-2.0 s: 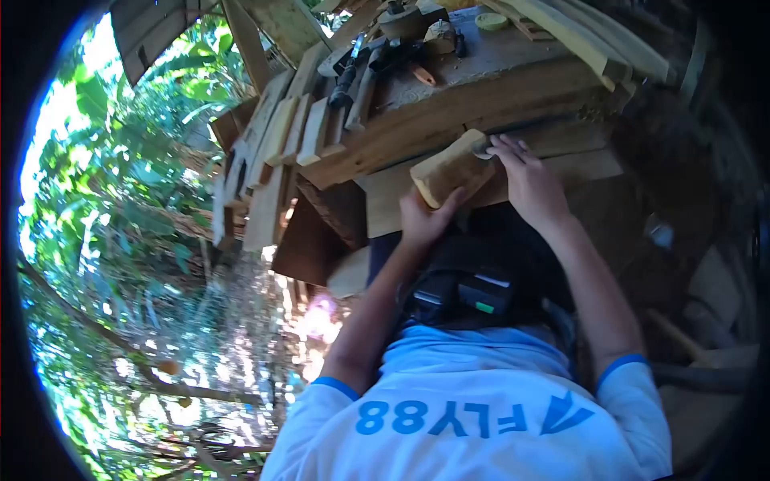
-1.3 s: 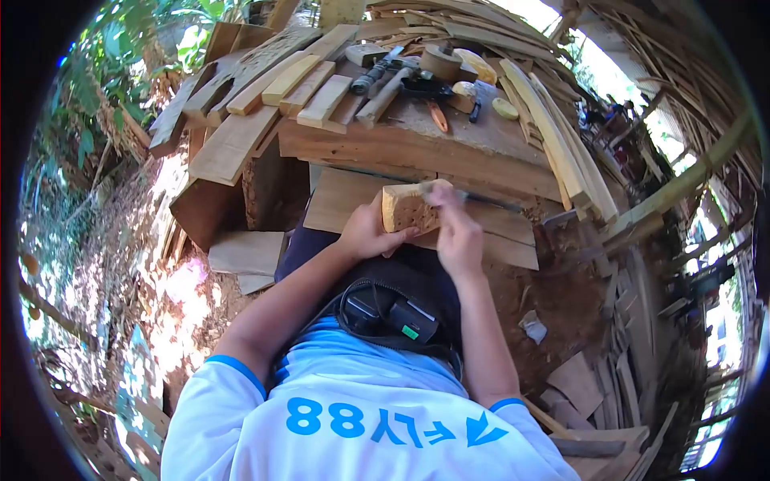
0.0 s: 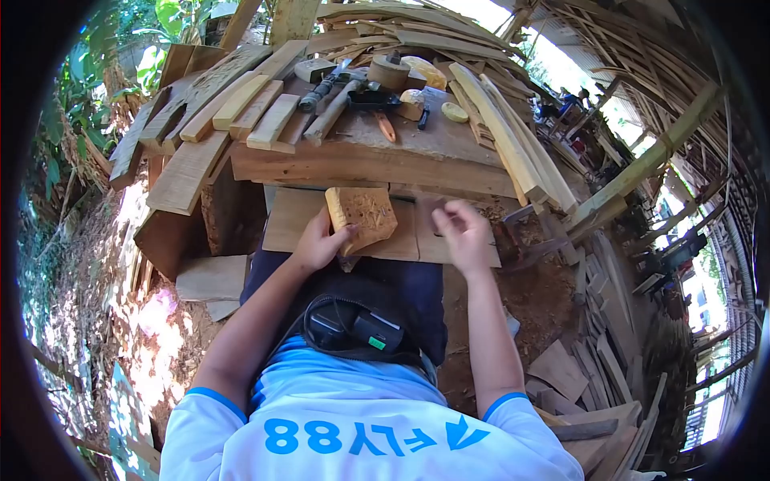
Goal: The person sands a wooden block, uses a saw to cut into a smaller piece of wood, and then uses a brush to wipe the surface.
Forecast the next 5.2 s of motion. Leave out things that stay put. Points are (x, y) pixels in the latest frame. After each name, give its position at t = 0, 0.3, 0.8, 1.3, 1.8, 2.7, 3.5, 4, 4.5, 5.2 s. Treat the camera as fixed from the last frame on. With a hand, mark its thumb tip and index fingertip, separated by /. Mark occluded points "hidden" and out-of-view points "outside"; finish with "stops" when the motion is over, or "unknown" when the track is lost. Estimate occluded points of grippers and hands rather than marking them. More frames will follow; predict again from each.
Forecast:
yellowish wooden block: (362, 216) (367, 219) (378, 239) (385, 239) (376, 243) (387, 239) (377, 236) (405, 219) stops
piece of sandpaper: (431, 209) (468, 124) (454, 114) stops
narrow hand saw with wrapped handle: (325, 87) (325, 87) (325, 87) hidden hidden (365, 93) (414, 178) (349, 208) (375, 186) (394, 260)
short thick piece of wood: (273, 121) (273, 121) (273, 121) (273, 121) (273, 121) (273, 121) (273, 121) (281, 107) (298, 115) (359, 213)
left hand: (355, 227)/(348, 210) (356, 233)/(350, 211) (352, 252)/(366, 218) (366, 267)/(375, 220) (373, 273)/(371, 214) (374, 272)/(369, 216) (346, 259)/(364, 211) (278, 154)/(284, 132) (295, 133)/(274, 147) (345, 233)/(338, 215)
right hand: (437, 212)/(437, 207) (482, 142)/(477, 136) (382, 165)/(381, 151) (311, 112)/(313, 92) (310, 90)/(319, 102) (370, 91)/(372, 99) (402, 225)/(403, 222) (372, 243)/(383, 235) (391, 222)/(403, 215) (419, 296)/(431, 266)

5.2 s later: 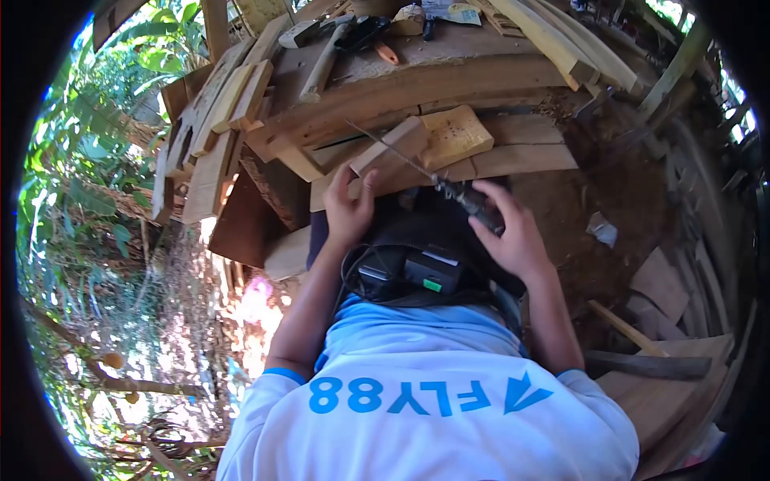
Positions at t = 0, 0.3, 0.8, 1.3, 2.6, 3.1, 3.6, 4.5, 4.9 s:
narrow hand saw with wrapped handle: (443, 185) (447, 189) (448, 194) (442, 187) (290, 246) (259, 284) (296, 316) (289, 316) (309, 318)
short flat wooden slat: (301, 162) (301, 162) (301, 162) (301, 162) (301, 162) (301, 162) (301, 162) (301, 162) (310, 299)
left hand: (379, 172)/(366, 158) (377, 172)/(360, 160) (374, 175)/(360, 156) (377, 179)/(363, 164) (291, 261)/(311, 238) (274, 292)/(266, 280) (301, 320)/(304, 327) (291, 324)/(292, 325) (309, 330)/(308, 329)
right hand: (475, 221)/(480, 183) (477, 225)/(470, 192) (487, 233)/(470, 200) (482, 221)/(463, 193) (349, 269)/(317, 245) (384, 218)/(371, 192) (469, 201)/(467, 164) (554, 202)/(553, 186) (545, 214)/(545, 200)

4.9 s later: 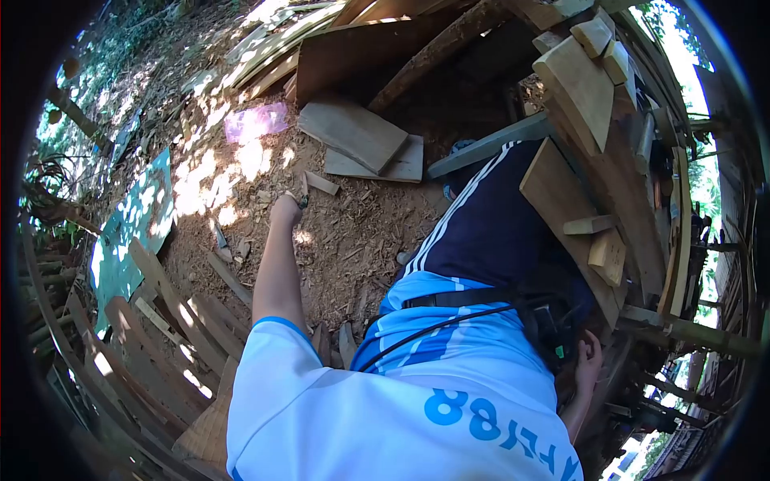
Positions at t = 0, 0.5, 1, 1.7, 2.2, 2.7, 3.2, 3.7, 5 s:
narrow hand saw with wrapped handle: (302, 198) (317, 188) (313, 234) (322, 234) (335, 230) (339, 232) (330, 231) (311, 218) (630, 312)
short flat wooden slat: (321, 183) (326, 187) (322, 241) (323, 237) (324, 234) (326, 230) (315, 232) hidden (613, 309)
left hand: (292, 210)/(290, 207) (306, 196)/(305, 195) (304, 258)/(304, 250) (334, 249)/(327, 256) (343, 250)/(335, 253) (334, 243)/(331, 245) (322, 247)/(322, 249) (320, 230)/(318, 232) (602, 319)/(605, 318)
right hand: (581, 341)/(585, 332) (577, 344)/(582, 333) (572, 345)/(578, 333) (603, 365)/(609, 353) (622, 384)/(625, 372) (641, 249)/(638, 236) (651, 215)/(645, 206) (596, 339)/(593, 333) (620, 331)/(620, 316)

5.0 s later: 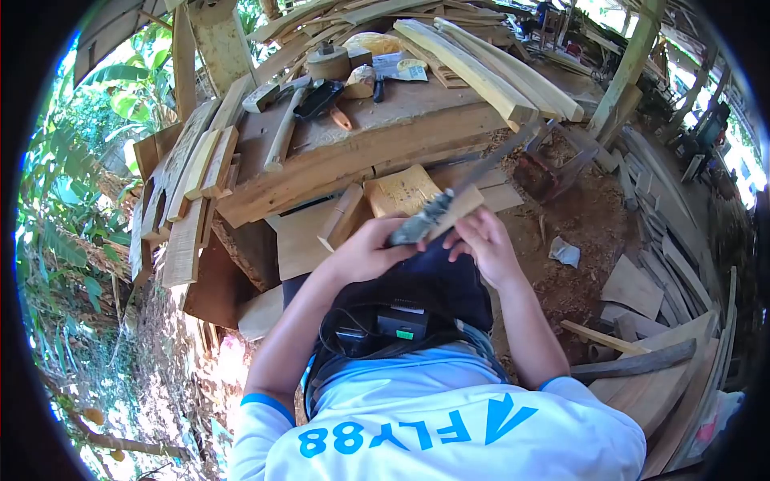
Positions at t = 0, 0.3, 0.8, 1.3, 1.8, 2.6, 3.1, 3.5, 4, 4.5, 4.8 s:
narrow hand saw with wrapped handle: (439, 204) (427, 222) (388, 220) (443, 199) (418, 254) (407, 254) (394, 260) (376, 250) (396, 258) (407, 261) (367, 243)
short thick piece of wood: (342, 216) (342, 216) (342, 216) (342, 216) (326, 215) (342, 223) (345, 230) (348, 225) stops
short flat wooden slat: (455, 212) (491, 237) (453, 193) stops
left hand: (413, 255)/(421, 248) (401, 261)/(409, 247) (378, 259)/(379, 246) (403, 270)/(401, 256) (334, 225)/(302, 207) (341, 252)/(314, 208) (349, 246)/(319, 210) (354, 241)/(339, 235) (352, 240)/(338, 238) (349, 239)/(334, 239) (346, 239)/(330, 237)
right hand: (452, 230)/(446, 216) (511, 229)/(503, 229) (473, 218)/(463, 224) (415, 224)/(408, 213) (447, 283)/(440, 257) (444, 284)/(428, 258) (439, 292)/(415, 267) (415, 276)/(390, 250) (436, 284)/(411, 260) (449, 293)/(427, 269) (408, 269)/(383, 244)

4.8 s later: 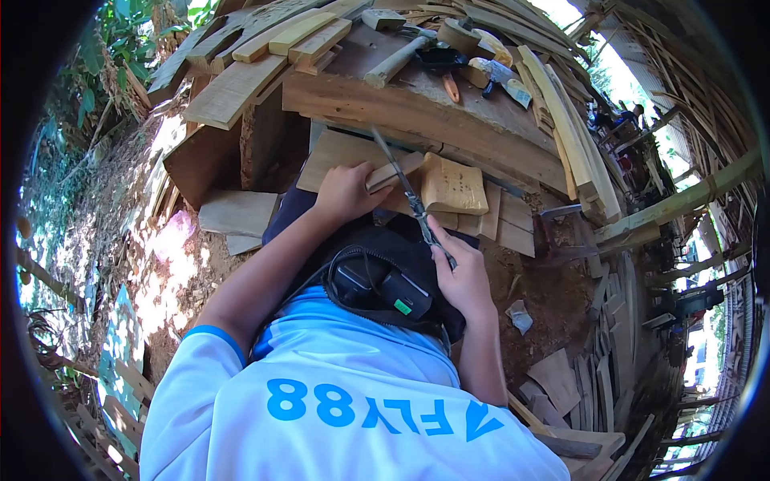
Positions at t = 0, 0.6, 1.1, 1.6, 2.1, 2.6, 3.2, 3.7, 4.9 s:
narrow hand saw with wrapped handle: (415, 204) (418, 210) (415, 203) (423, 217) (437, 232) (453, 243) (451, 236) (442, 226) (532, 116)
short thick piece of wood: (393, 172) (399, 178) (393, 172) (391, 179) (395, 186) (394, 180) (389, 178) (383, 174) (477, 84)
left hand: (386, 188)/(371, 177) (390, 196)/(375, 188) (387, 189)/(370, 182) (390, 198)/(378, 187) (391, 200)/(381, 194) (389, 198)/(376, 194) (387, 196)/(372, 192) (381, 193)/(370, 189) (492, 104)/(477, 84)
right hand: (435, 250)/(431, 214) (437, 255)/(431, 220) (434, 249)/(429, 211) (433, 262)/(436, 225) (450, 277)/(451, 246) (465, 287)/(468, 256) (468, 281)/(469, 252) (464, 270)/(467, 243) (540, 162)/(543, 135)

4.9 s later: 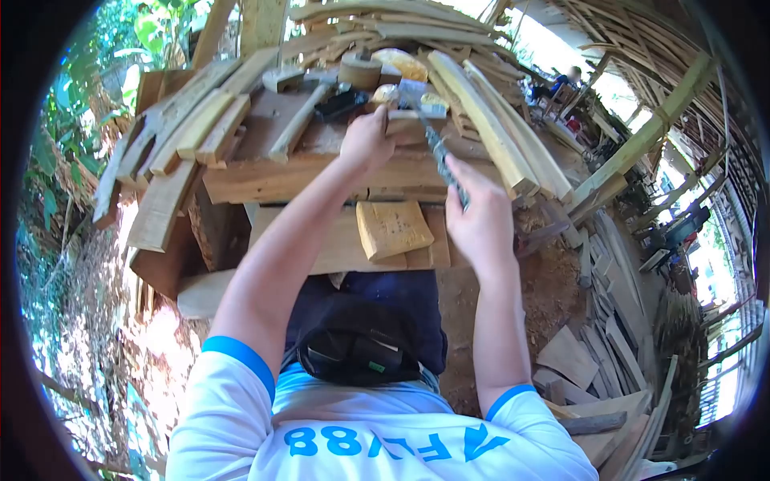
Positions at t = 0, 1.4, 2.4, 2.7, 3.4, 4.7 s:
narrow hand saw with wrapped handle: (436, 142) (435, 168) (428, 148) (429, 149) (424, 251) (343, 264)
short thick piece of wood: (383, 118) hidden (412, 129) (411, 131) (406, 224) (332, 246)
left hand: (402, 134)/(383, 118) (406, 141)/(390, 124) (404, 144)/(390, 125) (403, 144)/(393, 121) (390, 240)/(378, 223) (328, 266)/(317, 255)
right hand: (456, 186)/(452, 157) (441, 193)/(446, 157) (439, 201)/(441, 162) (440, 200)/(444, 162) (435, 305)/(438, 264) (367, 293)/(352, 254)

